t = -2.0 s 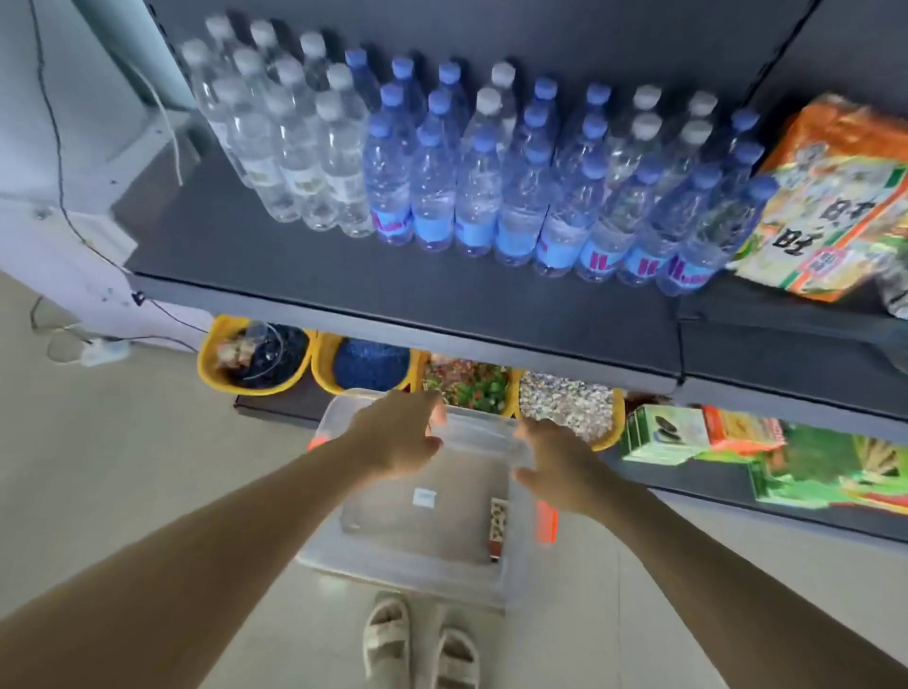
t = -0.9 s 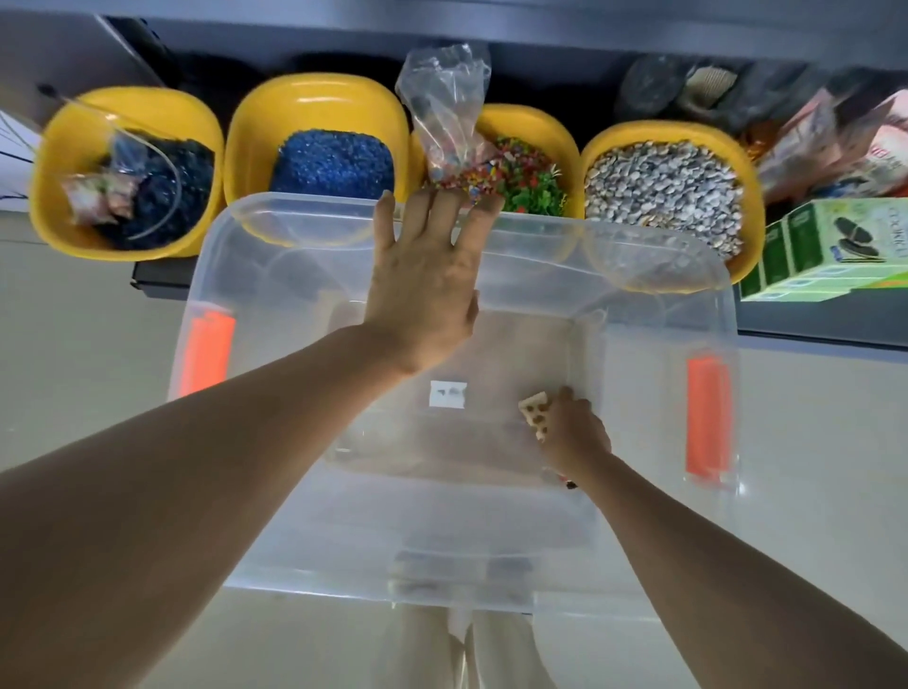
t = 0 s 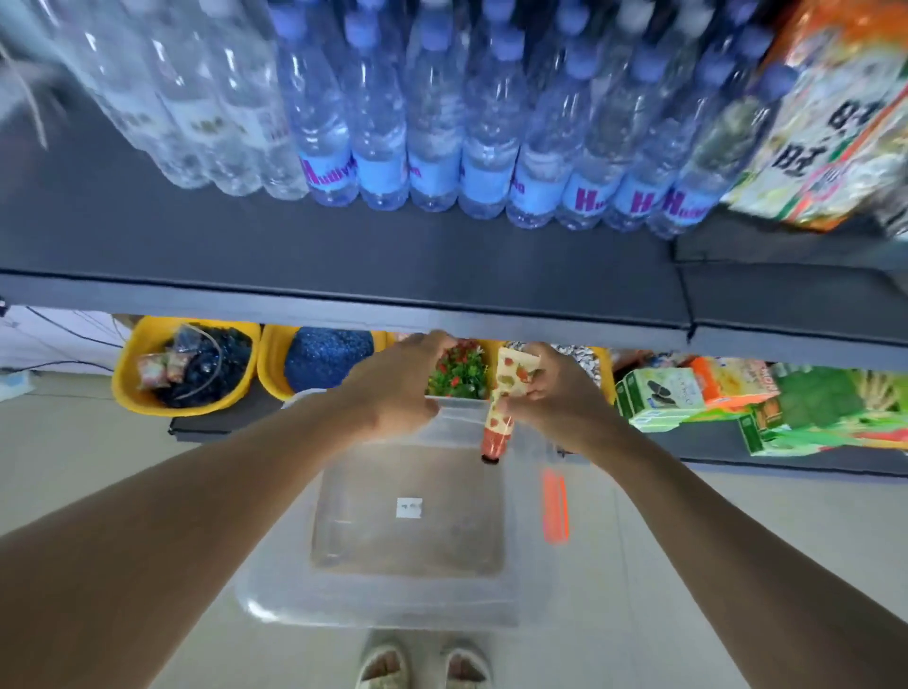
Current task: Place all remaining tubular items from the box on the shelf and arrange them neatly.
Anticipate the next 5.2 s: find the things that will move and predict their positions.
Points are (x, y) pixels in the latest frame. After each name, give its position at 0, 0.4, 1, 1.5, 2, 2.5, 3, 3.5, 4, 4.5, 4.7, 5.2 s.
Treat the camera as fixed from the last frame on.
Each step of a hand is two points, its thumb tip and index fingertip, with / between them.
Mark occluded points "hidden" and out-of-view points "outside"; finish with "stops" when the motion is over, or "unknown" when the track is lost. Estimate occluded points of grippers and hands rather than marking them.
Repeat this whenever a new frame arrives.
strawberry-print cream tube with red end: (505, 402) outside hidden hidden hidden hidden hidden hidden hidden hidden hidden hidden
left hand: (439, 401)/(453, 334) (637, 82)/outside unknown
right hand: (493, 405)/(504, 364) outside unknown

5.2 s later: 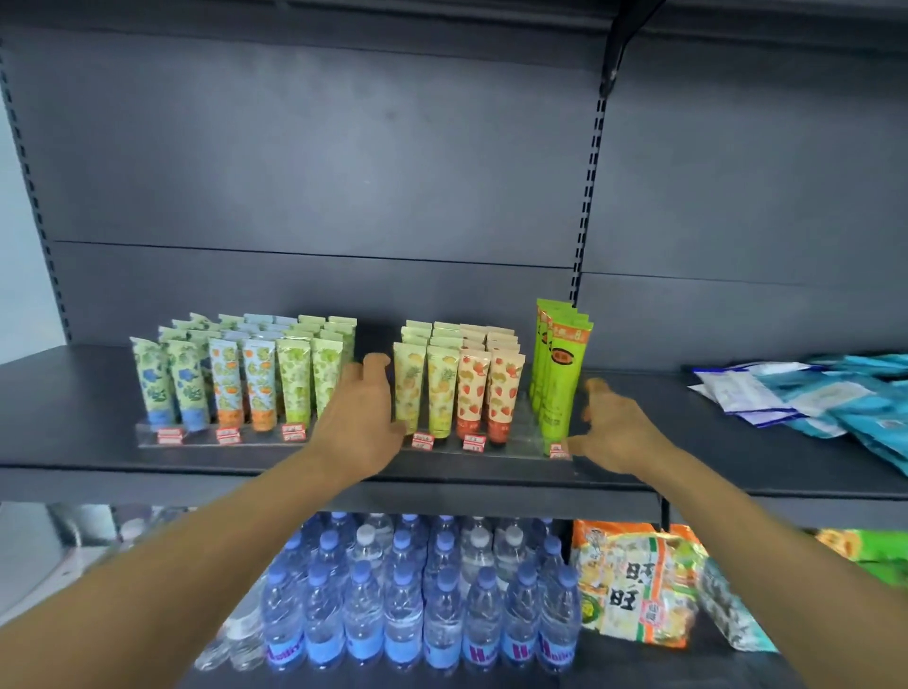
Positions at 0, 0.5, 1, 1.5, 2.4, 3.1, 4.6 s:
left hand: (404, 423)/(387, 357) (406, 448)/(380, 398) (403, 448)/(384, 409) (403, 450)/(385, 411) (479, 326)/(495, 293) (543, 317)/(556, 314) (541, 338)/(557, 323)
right hand: (559, 445)/(584, 389) (552, 450)/(558, 426) (550, 449)/(552, 424) (553, 448)/(553, 422) (557, 322)/(575, 313) (560, 335)/(564, 335) (558, 347)/(569, 337)

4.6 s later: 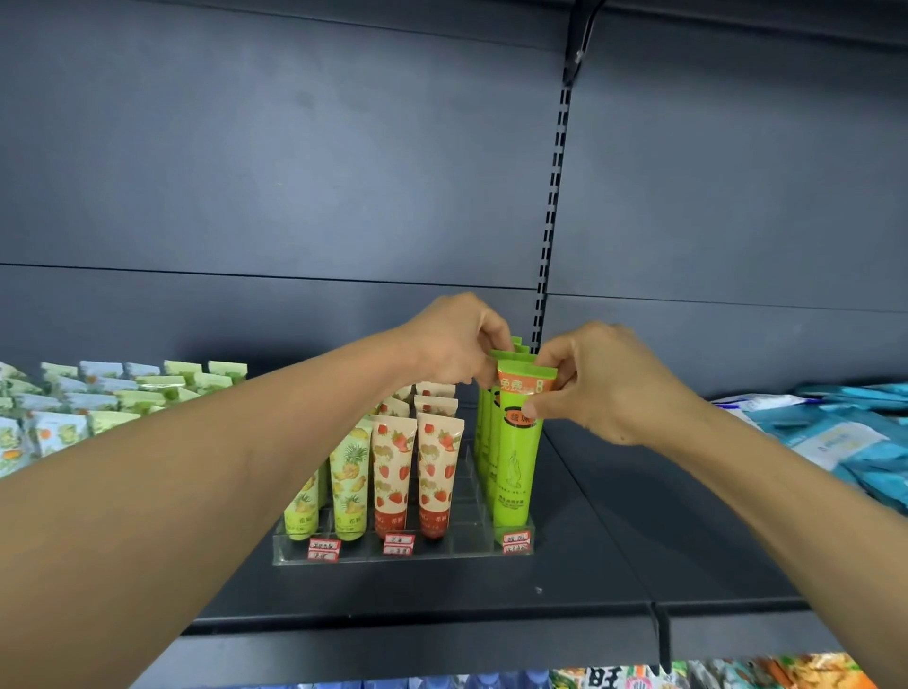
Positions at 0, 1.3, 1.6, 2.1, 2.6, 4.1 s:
left hand: (491, 390)/(512, 371) (455, 339)/(464, 318) (448, 334)/(457, 316) (458, 334)/(469, 319) (461, 339)/(471, 325) (392, 349)/(402, 339)
right hand: (511, 410)/(526, 396) (523, 333)/(532, 326) (503, 355)/(509, 351) (501, 357)/(513, 352) (499, 342)/(506, 341) (444, 321)/(439, 317)

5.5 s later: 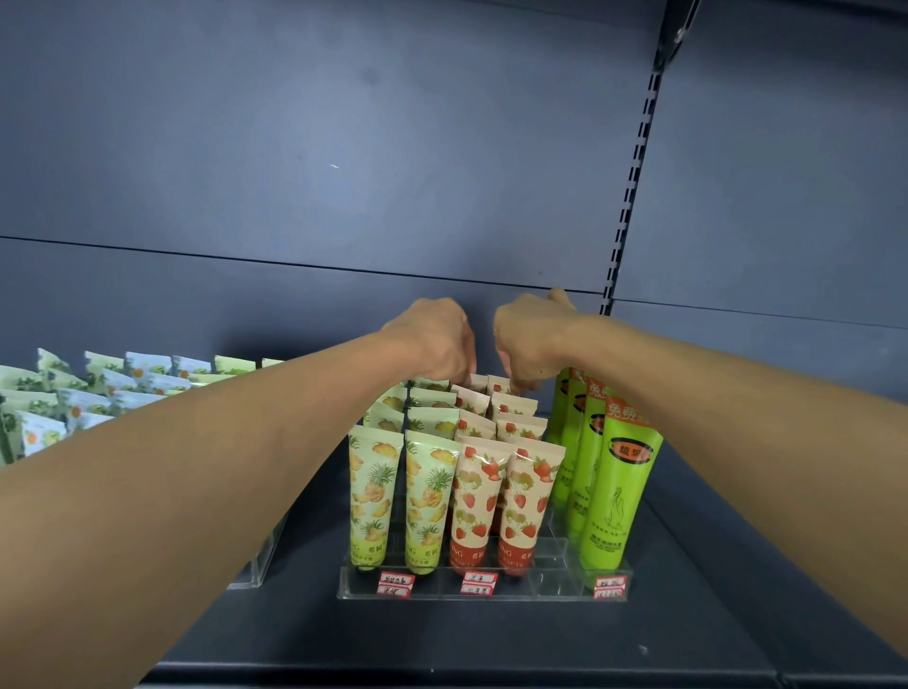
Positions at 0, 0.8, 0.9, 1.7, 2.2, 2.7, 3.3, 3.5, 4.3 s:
left hand: (461, 377)/(468, 370) (470, 371)/(482, 363) (469, 364)/(480, 357) (476, 399)/(484, 394) (475, 399)/(488, 397) (480, 390)/(490, 373) (480, 426)/(490, 427) (486, 423)/(492, 424) (488, 424)/(497, 416)
right hand: (520, 381)/(516, 369) (514, 376)/(519, 361) (522, 365)/(518, 363) (509, 403)/(512, 384) (514, 405)/(512, 385) (520, 385)/(520, 374) (527, 406)/(523, 397) (521, 413)/(523, 397) (525, 419)/(529, 403)

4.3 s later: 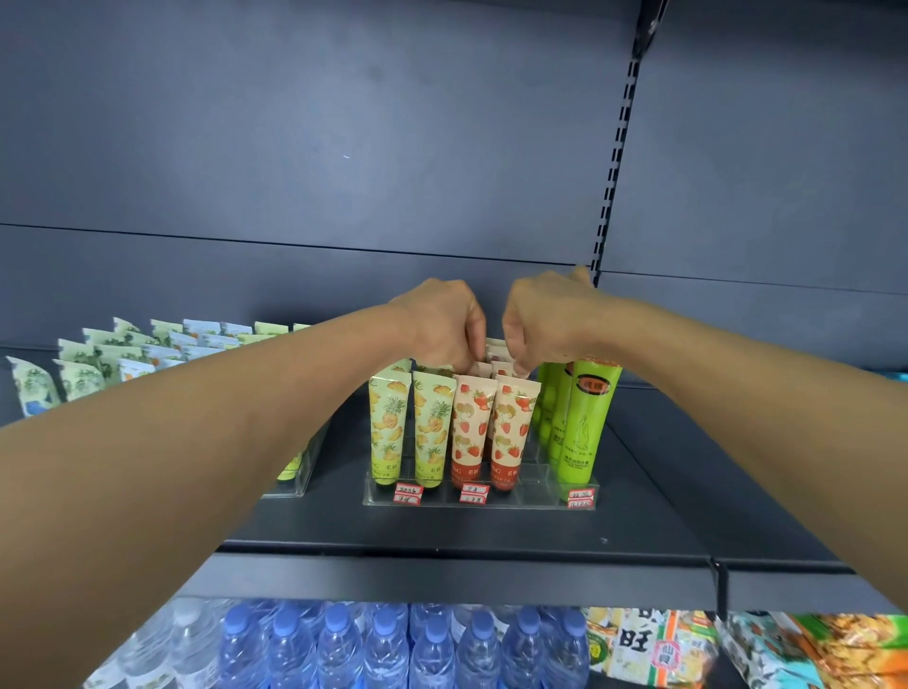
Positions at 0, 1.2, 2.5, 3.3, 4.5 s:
left hand: (480, 370)/(487, 362) (477, 403)/(478, 381) (425, 340)/(444, 344) (395, 408)/(395, 387) (391, 412)/(397, 382)
right hand: (511, 366)/(515, 353) (514, 399)/(544, 380) (501, 330)/(491, 343) (415, 406)/(442, 383) (411, 406)/(448, 388)

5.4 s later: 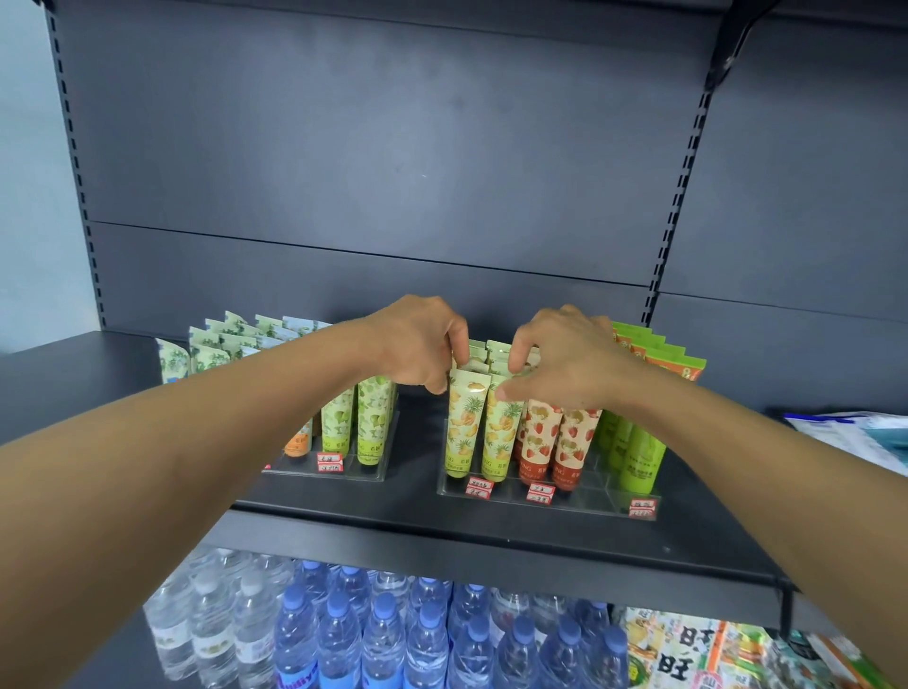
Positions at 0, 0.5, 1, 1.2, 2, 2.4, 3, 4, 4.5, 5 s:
left hand: (443, 388)/(466, 364) (459, 373)/(476, 362) (465, 378)/(468, 374) (467, 378)/(472, 375) (467, 378)/(468, 373) (462, 366)/(470, 354) (458, 362)/(469, 359) (463, 364)/(469, 359) (453, 353)/(462, 343) (456, 348)/(467, 341)
right hand: (492, 384)/(515, 374) (499, 369)/(506, 365) (493, 374)/(502, 368) (492, 376)/(502, 368) (498, 372)/(508, 369) (513, 347)/(511, 347) (508, 354)/(505, 356) (493, 362)/(499, 356) (496, 349)/(503, 347) (494, 349)/(498, 344)

